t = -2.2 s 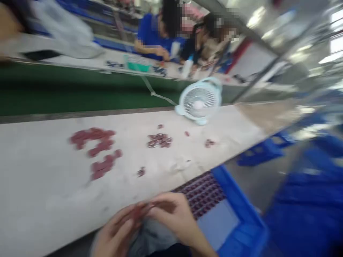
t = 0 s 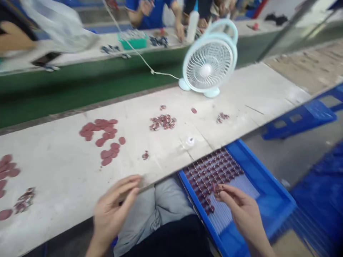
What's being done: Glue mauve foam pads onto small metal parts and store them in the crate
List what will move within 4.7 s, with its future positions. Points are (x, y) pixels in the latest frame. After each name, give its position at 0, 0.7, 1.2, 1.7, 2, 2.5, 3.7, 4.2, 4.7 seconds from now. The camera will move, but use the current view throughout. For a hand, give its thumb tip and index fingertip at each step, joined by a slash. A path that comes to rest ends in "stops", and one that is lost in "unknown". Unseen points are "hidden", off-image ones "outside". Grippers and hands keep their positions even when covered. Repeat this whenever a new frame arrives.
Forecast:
translucent glue bottle: (188, 143) (188, 143) (188, 143) (188, 143) (188, 143) (192, 168) hidden (184, 197) hidden
mauve oval foam pad: (217, 190) (211, 220) (215, 214) hidden hidden hidden hidden hidden hidden
small maroon and silver part: (219, 190) (212, 223) hidden hidden hidden hidden hidden hidden hidden
mauve oval foam pad: hidden hidden hidden hidden (112, 155) (148, 190) (157, 199) stops
right hand: (220, 194)/(219, 187) (214, 226)/(211, 226) (214, 207)/(211, 207) (199, 147)/(185, 148) (191, 143)/(186, 142) (195, 162)/(183, 164) unknown

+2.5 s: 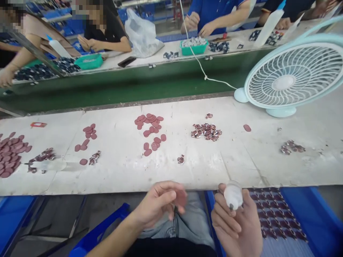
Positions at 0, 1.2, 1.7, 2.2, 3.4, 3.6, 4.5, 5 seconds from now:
translucent glue bottle: (233, 195) hidden (229, 232) hidden (230, 167) stops
mauve oval foam pad: (181, 196) (187, 210) (187, 211) (187, 211) (162, 195) (164, 193) (173, 202) (175, 203)
small maroon and silver part: (181, 159) (181, 159) (181, 159) (181, 159) (182, 165) (181, 198) (180, 203) (182, 204)
left hand: (177, 192)/(182, 190) (185, 210)/(194, 205) (185, 211)/(191, 205) (184, 211)/(191, 205) (160, 196)/(164, 188) (161, 196)/(164, 188) (170, 206)/(171, 207) (171, 206)/(172, 208)

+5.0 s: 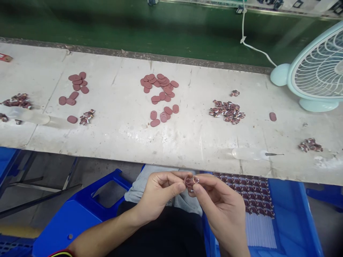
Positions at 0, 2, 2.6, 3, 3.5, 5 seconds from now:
translucent glue bottle: (249, 153) (249, 153) (249, 153) (249, 153) (249, 153) (250, 186)
mauve oval foam pad: hidden hidden hidden hidden (153, 120) (160, 153)
pile of maroon and silver parts: (227, 111) (227, 111) (222, 111) (209, 125) (203, 139) (203, 139)
left hand: (184, 184)/(186, 187) (179, 161)/(181, 160) (175, 163)/(182, 162) (175, 164)/(183, 162) (158, 127)/(163, 117) (177, 159)/(172, 155)
right hand: (194, 187)/(194, 180) (242, 222)/(239, 218) (207, 107)/(221, 97) (190, 134)/(200, 117) (218, 161)/(220, 146) (262, 180)/(246, 181)

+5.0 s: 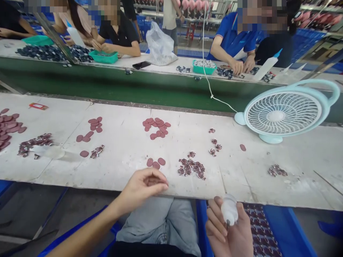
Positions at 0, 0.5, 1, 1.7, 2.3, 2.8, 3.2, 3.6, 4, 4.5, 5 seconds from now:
translucent glue bottle: (229, 209) (196, 223) (204, 219) (212, 234) (211, 234) (213, 234) (216, 235) (239, 180) stops
mauve oval foam pad: (156, 181) (168, 204) (181, 228) (180, 221) (180, 220) (180, 220) (179, 220) (174, 212) (169, 207) (169, 209) (173, 211)
small maroon and silver part: hidden hidden hidden hidden hidden hidden hidden hidden (198, 174) (200, 184) (185, 215)
left hand: (168, 185)/(165, 183) (178, 223)/(179, 224) (182, 229)/(187, 220) (178, 221)/(184, 214) (178, 222)/(184, 214) (176, 221)/(183, 213) (177, 219)/(183, 212) (172, 210)/(178, 206) (167, 205)/(173, 201) (167, 207)/(173, 202) (171, 213)/(177, 204)
right hand: (236, 203)/(223, 204) (203, 213)/(187, 217) (213, 210)/(195, 212) (201, 226)/(204, 217) (203, 228)/(201, 217) (206, 229)/(204, 218) (210, 230)/(208, 219) (245, 185)/(236, 174) (197, 181)/(199, 176) (198, 185)/(204, 186) (187, 222)/(186, 213)

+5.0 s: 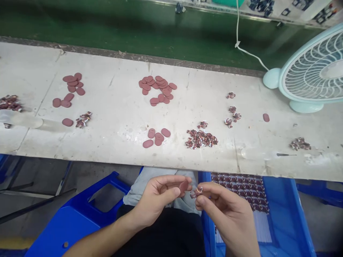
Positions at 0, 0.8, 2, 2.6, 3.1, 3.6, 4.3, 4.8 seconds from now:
translucent glue bottle: (260, 152) (260, 152) (260, 152) (260, 152) (260, 152) (265, 185) (254, 202) (246, 215)
mauve oval foam pad: (183, 186) (191, 188) (220, 245) (217, 239) hidden hidden hidden hidden
small maroon and silver part: (197, 191) (195, 188) (221, 248) (218, 243) hidden hidden hidden hidden
mauve oval foam pad: (148, 143) (148, 143) hidden hidden (183, 194) (190, 189) (197, 193) (197, 193)
left hand: (181, 189)/(187, 179) (188, 191)/(188, 193) unknown
right hand: (200, 199)/(199, 189) (195, 194)/(196, 187) (221, 248)/(218, 247) (215, 240)/(217, 244) (285, 183)/(249, 172) (288, 183)/(255, 171) unknown

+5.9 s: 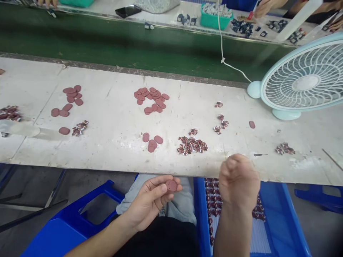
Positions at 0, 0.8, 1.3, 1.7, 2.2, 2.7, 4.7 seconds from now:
mauve oval foam pad: (171, 186) (176, 187) (181, 192) (182, 193) (223, 213) (215, 252) hidden
small maroon and silver part: hidden (193, 191) (185, 192) (185, 191) (227, 218) (217, 255) hidden
blue plastic crate: (252, 218) (252, 218) (252, 218) (252, 218) (252, 218) (252, 218) outside
left hand: (168, 186)/(173, 179) (175, 192)/(176, 182) (178, 200)/(177, 192) (179, 198)/(180, 198) (196, 210)/(201, 205) (181, 193)/(182, 191) (204, 168)/(207, 161)
right hand: (237, 161)/(232, 152) (199, 189)/(197, 186) (185, 194)/(184, 195) (185, 192)/(185, 194) (232, 219)/(228, 212) (219, 256)/(215, 255) outside

